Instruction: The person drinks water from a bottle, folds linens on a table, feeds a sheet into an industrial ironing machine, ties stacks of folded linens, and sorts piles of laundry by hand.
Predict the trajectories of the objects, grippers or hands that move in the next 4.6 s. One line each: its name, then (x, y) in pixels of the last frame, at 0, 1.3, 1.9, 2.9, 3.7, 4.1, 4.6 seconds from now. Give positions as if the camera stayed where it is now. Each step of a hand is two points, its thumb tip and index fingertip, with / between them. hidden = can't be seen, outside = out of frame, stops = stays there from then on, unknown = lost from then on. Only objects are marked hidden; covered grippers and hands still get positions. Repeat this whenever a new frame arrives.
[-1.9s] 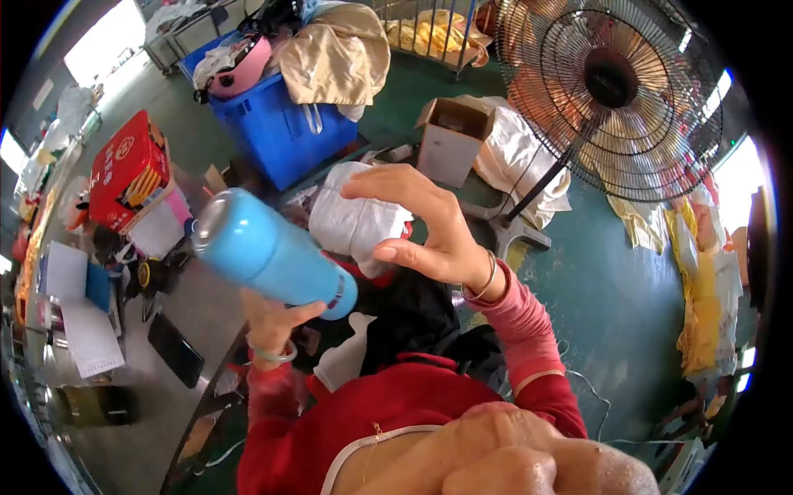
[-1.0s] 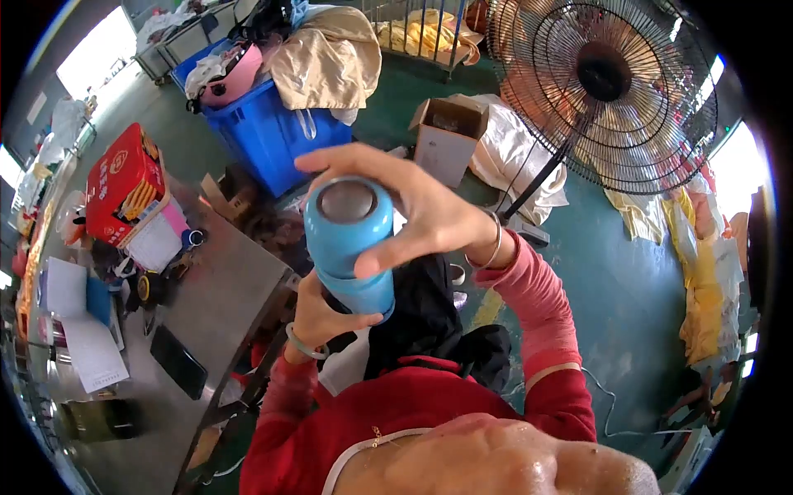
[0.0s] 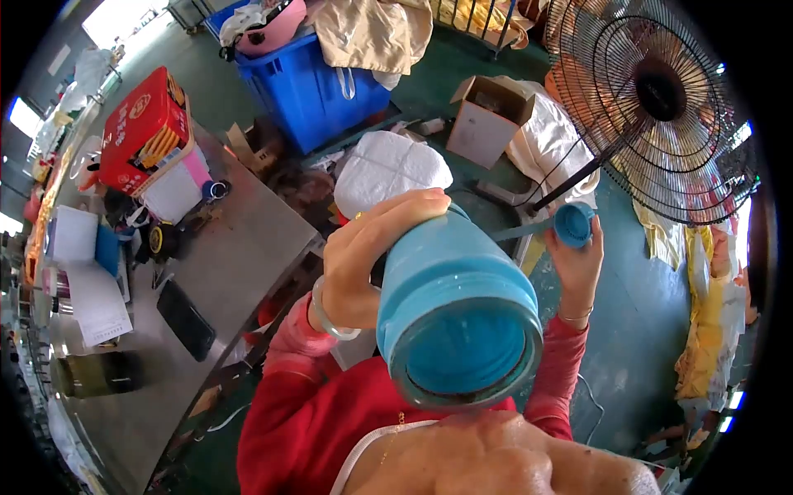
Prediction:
light blue water bottle: (451, 297) (485, 304) (515, 304) (535, 319) (536, 320) (542, 322) (559, 322)
blue bottle lid with steel top: (575, 224) (586, 256) (595, 252) hidden hidden hidden hidden
left hand: (458, 291)/(441, 208) (476, 220)/(464, 144) (502, 215)/(485, 127) (536, 225)/(545, 139) (543, 240)/(576, 149) (558, 239)/(594, 158) (572, 236)/(609, 147)
right hand: (596, 219)/(577, 207) (602, 257)/(586, 246) (607, 257)/(591, 247) (608, 264)/(594, 252) stops

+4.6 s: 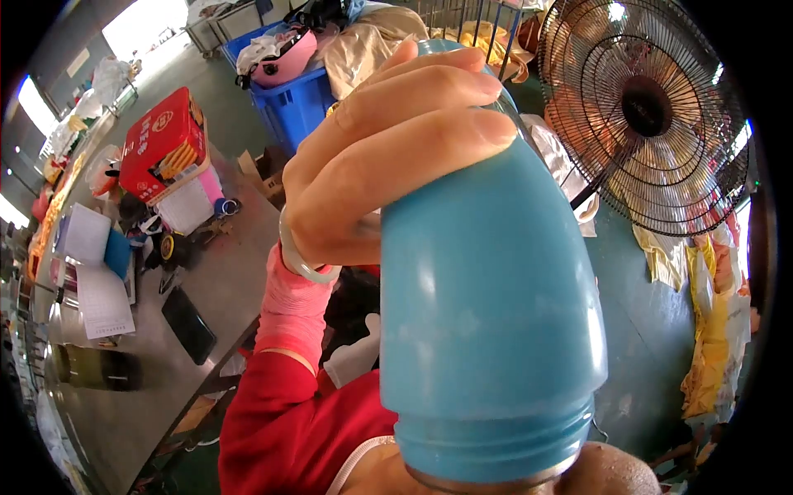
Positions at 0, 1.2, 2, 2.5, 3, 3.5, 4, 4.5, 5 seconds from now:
light blue water bottle: (488, 262) (476, 228) (471, 242) (426, 246) (121, 315) (117, 294) stops
blue bottle lid with steel top: hidden (576, 264) (525, 172) (453, 196) (86, 312) (90, 285) stops
left hand: (499, 203)/(484, 118) (457, 228)/(461, 153) (465, 285)/(471, 232) (433, 287)/(414, 223) (143, 311)/(119, 301) (131, 286)/(109, 287) (182, 294)/(159, 288) (187, 296)/(167, 286) (232, 292)/(212, 273)
right hand: (598, 279)/(585, 271) (580, 262)/(579, 249) (542, 191)/(522, 146) (426, 226)/(454, 145) (427, 274)/(415, 221) (440, 277)/(430, 233) (447, 281)/(438, 242) unknown

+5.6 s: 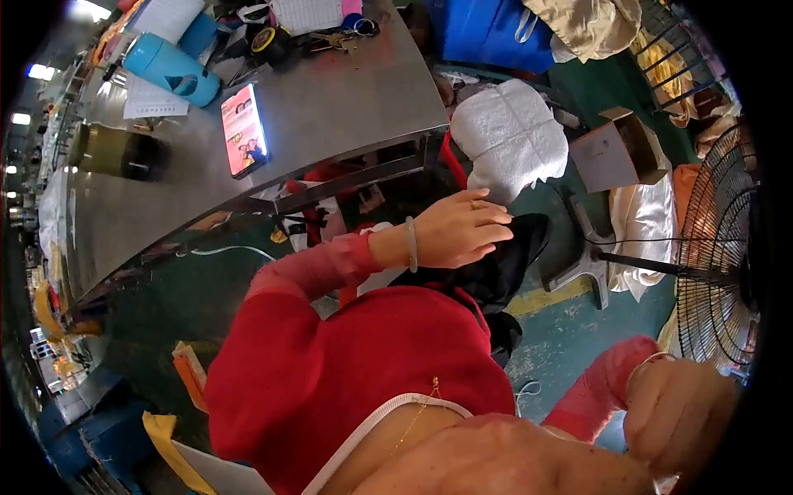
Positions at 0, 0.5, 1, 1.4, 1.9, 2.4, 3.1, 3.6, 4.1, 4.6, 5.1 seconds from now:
left hand: (488, 248)/(509, 238) (506, 261)/(521, 253) (551, 330)/(562, 326) (528, 324)/(543, 319) (516, 326)/(533, 330) (530, 355)/(533, 352) (594, 424)/(593, 421) (603, 485)/(602, 484) outside outside outside

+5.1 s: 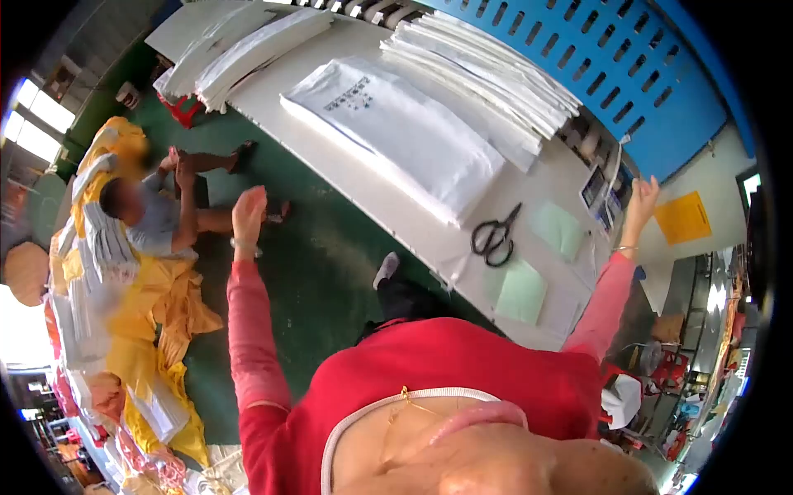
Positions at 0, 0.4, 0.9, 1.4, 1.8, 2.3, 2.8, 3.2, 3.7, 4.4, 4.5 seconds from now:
plain white pillowcases: (468, 109) (468, 109) (468, 109) (451, 69) (390, 125) (392, 139) (392, 139) hidden hidden hidden hidden
white pillowcases with gold lettering: hidden hidden hidden hidden (451, 102) (451, 102) (452, 83) (393, 99) (390, 131) stops
plain white pillowcases: hidden hidden hidden hidden hidden hidden hidden hidden (446, 102) (443, 67) (442, 58)
left hand: (262, 200)/(262, 190) (313, 82)/(297, 74) (333, 67)/(327, 68) (358, 13)/(366, 17) (290, 98)/(294, 89) (379, 54)/(379, 56) (372, 27)/(373, 27) (300, 71)/(304, 50) (357, 56)/(359, 52) (354, 16)/(361, 20) (337, 13)/(345, 16)
right hand: (636, 179)/(651, 176) (531, 155)/(532, 163) (519, 153)/(524, 163) (557, 99)/(555, 106) (477, 188)/(480, 197) (529, 149)/(529, 152) (552, 122)/(550, 124) (490, 172)/(492, 178) (532, 164)/(533, 169) (566, 130)/(562, 131) (568, 126)/(564, 125)

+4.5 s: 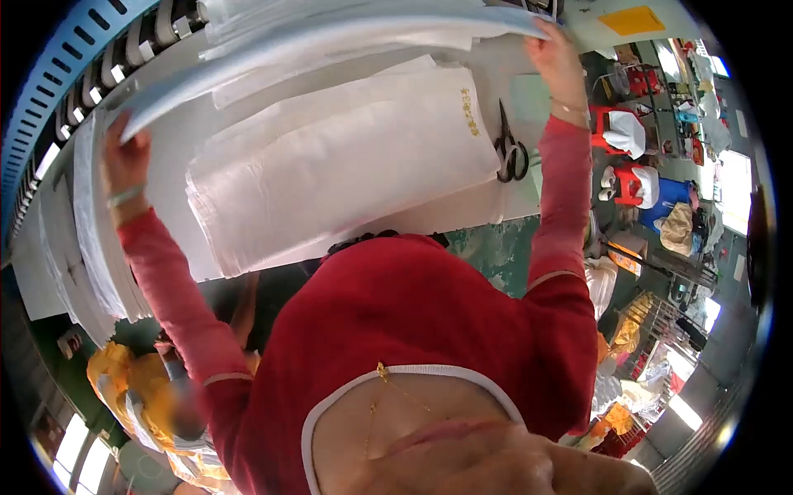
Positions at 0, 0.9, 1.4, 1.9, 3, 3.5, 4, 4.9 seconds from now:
plain white pillowcases: (328, 37) (349, 171) (349, 171) hidden hidden hidden hidden hidden
white pillowcases with star logo: hidden (341, 57) (326, 66) (340, 172) (340, 172) hidden hidden hidden
blue-trimmed white pillowcases with star logo: hidden hidden hidden (338, 70) (320, 44) (348, 166) stops
plain white pillowcases: hidden hidden hidden hidden hidden (333, 7) (333, 7) (332, 58)
left hand: (117, 129)/(128, 118) (226, 95)/(224, 96) (117, 176)/(120, 164) (171, 205)/(155, 198) (95, 157)/(105, 141) (221, 226)/(196, 200) (187, 112)/(174, 106) (109, 161)/(113, 149)
right hand: (540, 26)/(533, 24) (470, 38)/(471, 36) (558, 59)/(553, 56) (510, 111)/(508, 110) (556, 34)/(555, 30) (491, 138)/(503, 108) (474, 29)/(478, 25) (557, 38)/(547, 38)

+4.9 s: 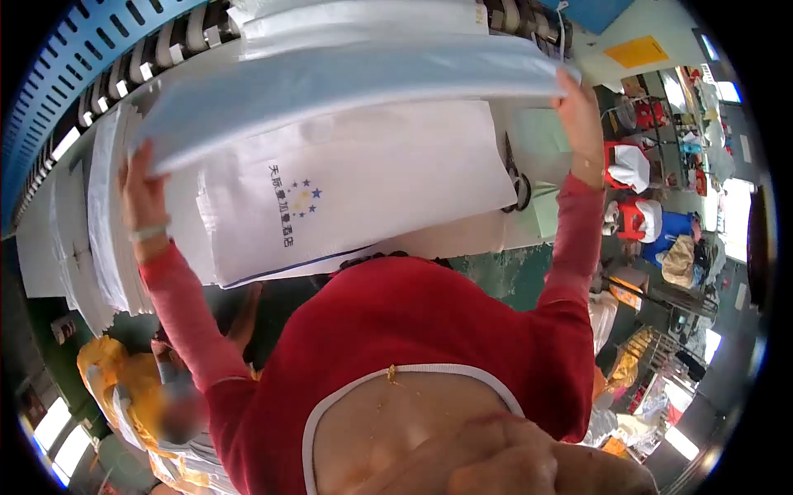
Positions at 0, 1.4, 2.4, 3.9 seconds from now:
plain white pillowcases: (353, 84) (363, 192) hidden hidden
white pillowcases with faint lettering: (359, 22) (367, 71) (354, 183) (354, 183)
white pillowcases with gold lettering: hidden hidden (366, 41) (337, 58)
left hand: (137, 152)/(142, 141) (231, 85)/(235, 87) (190, 142)/(185, 126) (138, 127)/(147, 123)
right hand: (558, 73)/(550, 74) (503, 65)/(503, 67) (503, 99)/(504, 101) (542, 42)/(542, 45)

